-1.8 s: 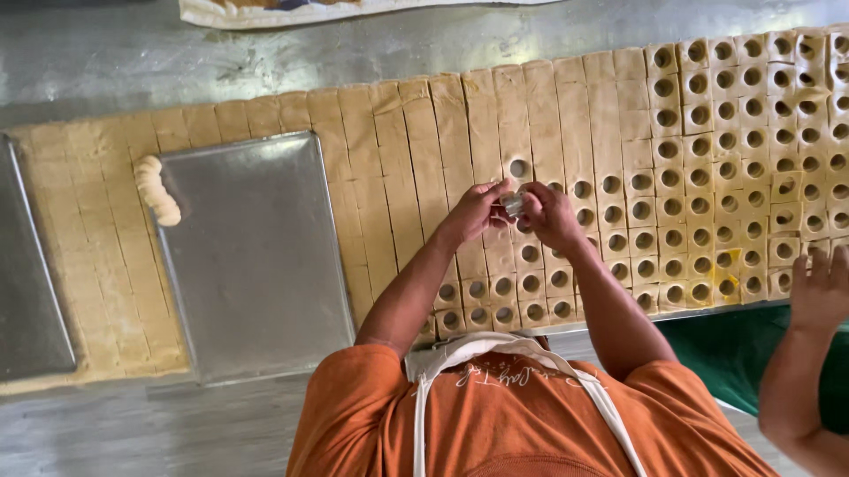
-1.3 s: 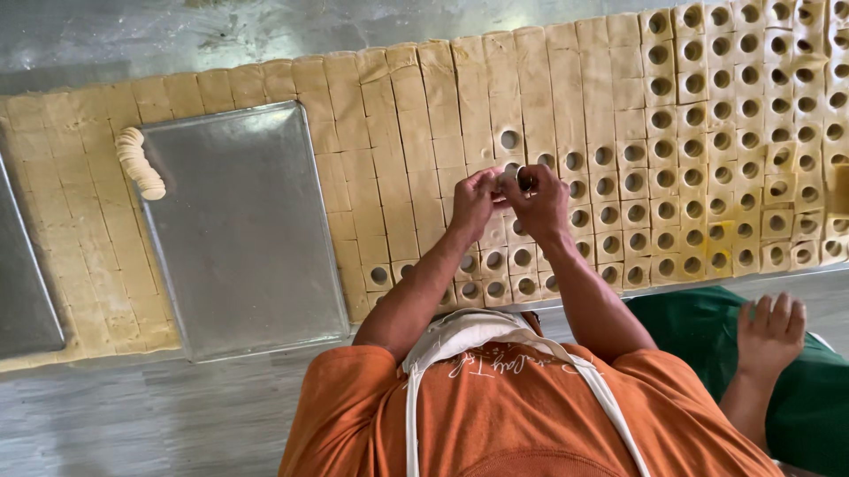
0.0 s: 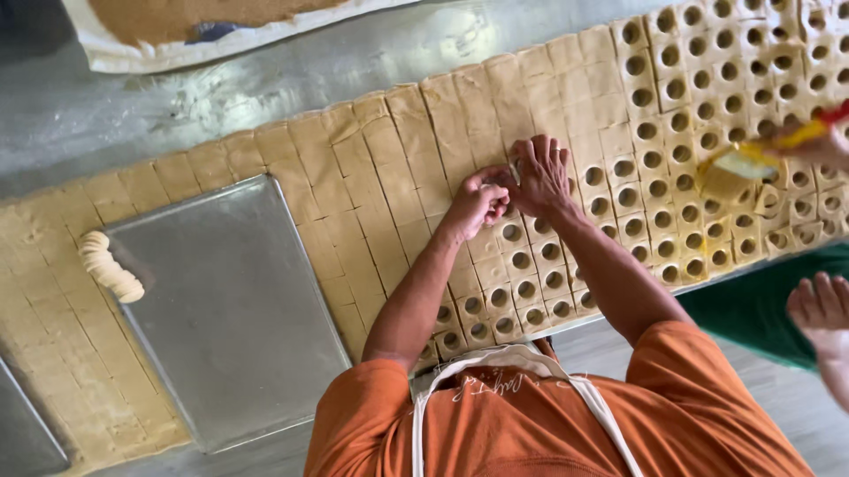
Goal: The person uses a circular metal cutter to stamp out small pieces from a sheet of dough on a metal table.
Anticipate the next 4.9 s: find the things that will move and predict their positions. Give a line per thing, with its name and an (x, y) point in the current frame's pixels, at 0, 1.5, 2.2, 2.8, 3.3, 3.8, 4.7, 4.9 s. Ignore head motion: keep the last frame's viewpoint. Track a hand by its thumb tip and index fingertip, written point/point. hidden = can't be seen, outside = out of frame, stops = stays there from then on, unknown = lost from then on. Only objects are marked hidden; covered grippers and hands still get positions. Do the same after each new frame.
round metal dough cutter: (517, 168) (535, 137) (554, 154) (544, 155) (537, 157) (546, 180) (524, 173) (529, 176)
stack of dough discs: (496, 203) (491, 203) (498, 202) (516, 210) (520, 197) (519, 192) (498, 205) (501, 201)
left hand: (505, 191)/(512, 169) (492, 188)/(499, 187) (502, 184)/(512, 180) (523, 199)/(522, 173) (528, 186)/(532, 165) (519, 172)/(534, 172) (498, 196)/(497, 180) (497, 189)/(499, 180)
right hand: (510, 179)/(520, 149) (519, 154)/(532, 156) (552, 161)/(561, 137) (528, 171)/(540, 145) (535, 178)/(546, 155) (559, 173)/(554, 170) (521, 181)/(523, 174) (523, 190)/(517, 189)

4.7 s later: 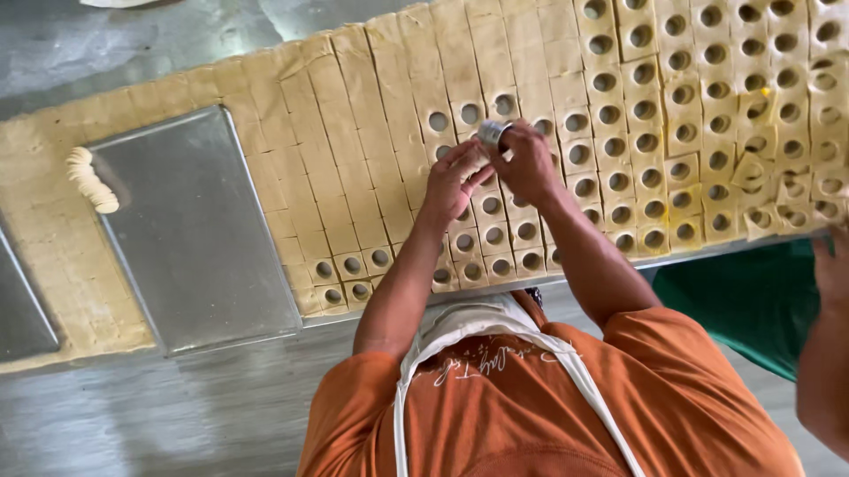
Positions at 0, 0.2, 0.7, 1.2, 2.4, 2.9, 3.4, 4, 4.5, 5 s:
round metal dough cutter: (494, 134) (495, 136) (532, 105) (533, 104) (521, 149) (522, 128) (545, 100) (528, 91) (531, 130) (576, 97)
stack of dough discs: (472, 168) (474, 164) (479, 152) (504, 153) (493, 154) (488, 139) (470, 151) (469, 154) (482, 151) (486, 149)
left hand: (472, 159)/(473, 143) (471, 152)/(474, 142) (474, 151)/(486, 136) (514, 153)/(521, 114) (503, 150)/(508, 140) (477, 137)/(498, 117) (460, 130)/(486, 126) (457, 142)/(481, 127) (471, 140)/(495, 123) (469, 135)/(503, 120)
right hand: (490, 142)/(493, 136) (488, 151)/(484, 151) (527, 120)/(534, 91) (521, 118)/(533, 88) (530, 145)/(539, 141) (525, 132)/(516, 133) (528, 116)/(528, 115) (528, 109)/(528, 102) (510, 135)/(507, 126) (561, 99)/(577, 86)

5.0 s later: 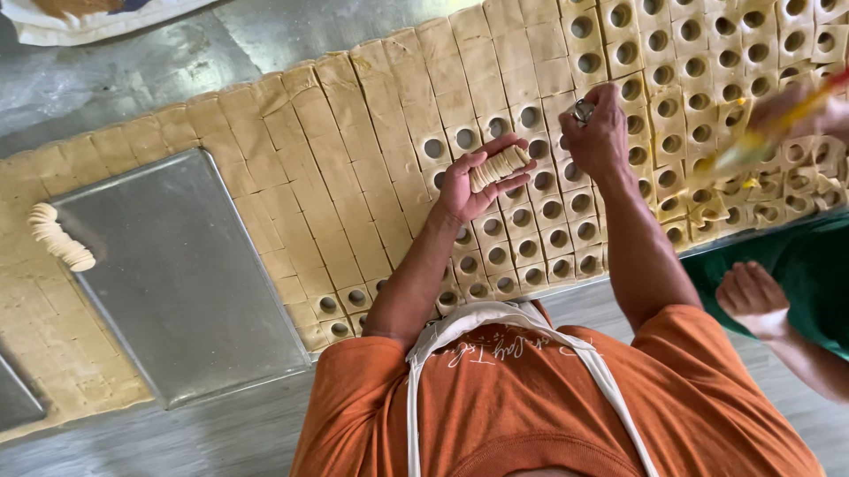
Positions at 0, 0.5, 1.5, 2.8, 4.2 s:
round metal dough cutter: (584, 111) (575, 113) (559, 115) (566, 102) (431, 195)
stack of dough discs: (499, 167) (497, 170) (517, 149) (481, 180) (387, 250)
left hand: (481, 154)/(514, 138) (504, 156)/(525, 134) (524, 135)/(544, 121) (456, 157)/(487, 140) (383, 231)/(401, 201)
right hand: (569, 113)/(583, 100) (540, 128)/(554, 98) (571, 101)/(571, 128) (549, 123)/(558, 120) (413, 207)/(410, 201)

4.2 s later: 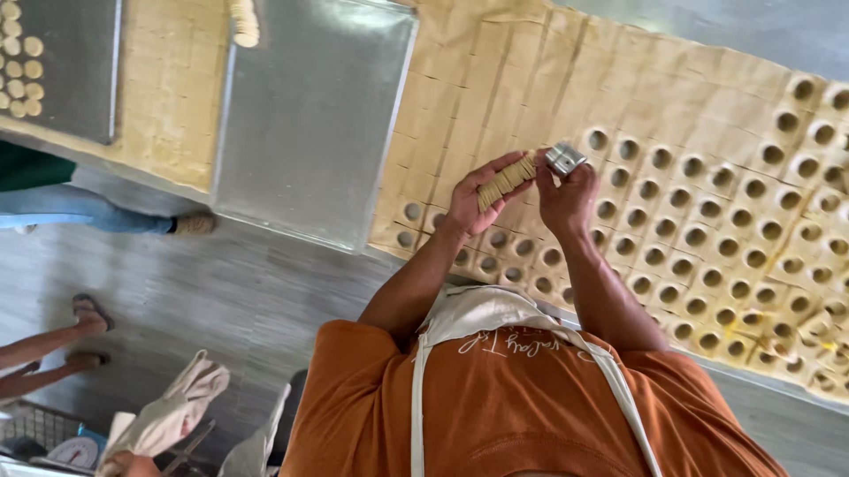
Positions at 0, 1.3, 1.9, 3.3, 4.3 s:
round metal dough cutter: (564, 160) (640, 98) hidden (590, 150) (650, 102)
stack of dough discs: (507, 182) outside stops
stack of dough discs: hidden hidden (588, 106) hidden (556, 144)
left hand: (492, 170)/(521, 153) (575, 122)/(581, 115) (595, 125)/(600, 102) (568, 150)/(570, 142) (566, 128)/(574, 131)
right hand: (540, 161)/(539, 155) (633, 115)/(653, 86) (605, 103)/(638, 66) (588, 142)/(585, 155) (638, 105)/(659, 88)

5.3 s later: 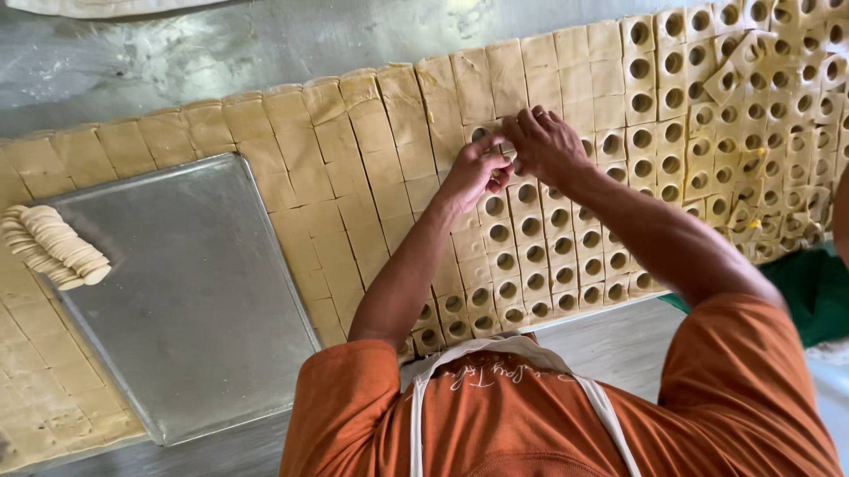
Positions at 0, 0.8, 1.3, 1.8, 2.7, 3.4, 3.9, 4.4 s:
round metal dough cutter: hidden (529, 176) (541, 107) (532, 111) (556, 120) (543, 133) (552, 137) (571, 180)
stack of dough discs: (507, 152) (506, 170) (505, 181) (502, 179) (524, 173) (533, 174) (535, 179) (530, 186)
left hand: (506, 156)/(512, 134) (505, 159)/(519, 166) (506, 163)/(513, 164) (503, 164)/(508, 157) (527, 160)/(531, 149) (549, 163)/(546, 133) (548, 162)/(548, 143) (534, 169)/(542, 167)
right hand: (521, 171)/(512, 125) (520, 180)/(529, 182) (532, 123)/(539, 118) (532, 139)/(530, 124) (555, 130)/(559, 111) (549, 143)/(547, 117) (565, 111)/(559, 143) (584, 178)/(577, 169)

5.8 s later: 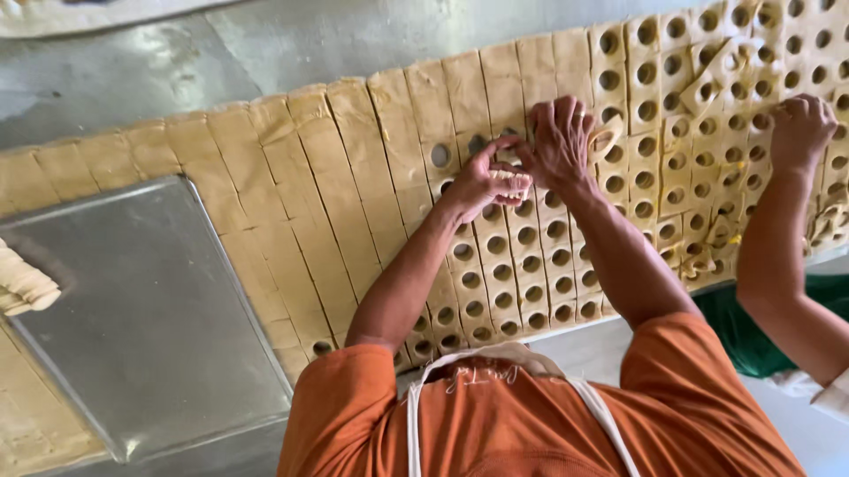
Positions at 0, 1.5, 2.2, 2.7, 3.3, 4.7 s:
round metal dough cutter: hidden (512, 201) (541, 189) (554, 126) (540, 124) (528, 184)
stack of dough discs: (511, 184) (483, 202) (501, 194) (502, 192) (517, 180) (490, 195)
left hand: (526, 182)/(516, 137) (482, 198)/(494, 187) (497, 189)/(517, 167) (491, 171)/(520, 166) (517, 161)/(532, 132) (476, 183)/(501, 168)
right hand: (515, 138)/(536, 113) (521, 195)/(522, 187) (543, 182)/(537, 203) (548, 142)/(557, 118) (538, 137)/(539, 106) (534, 168)/(520, 177)

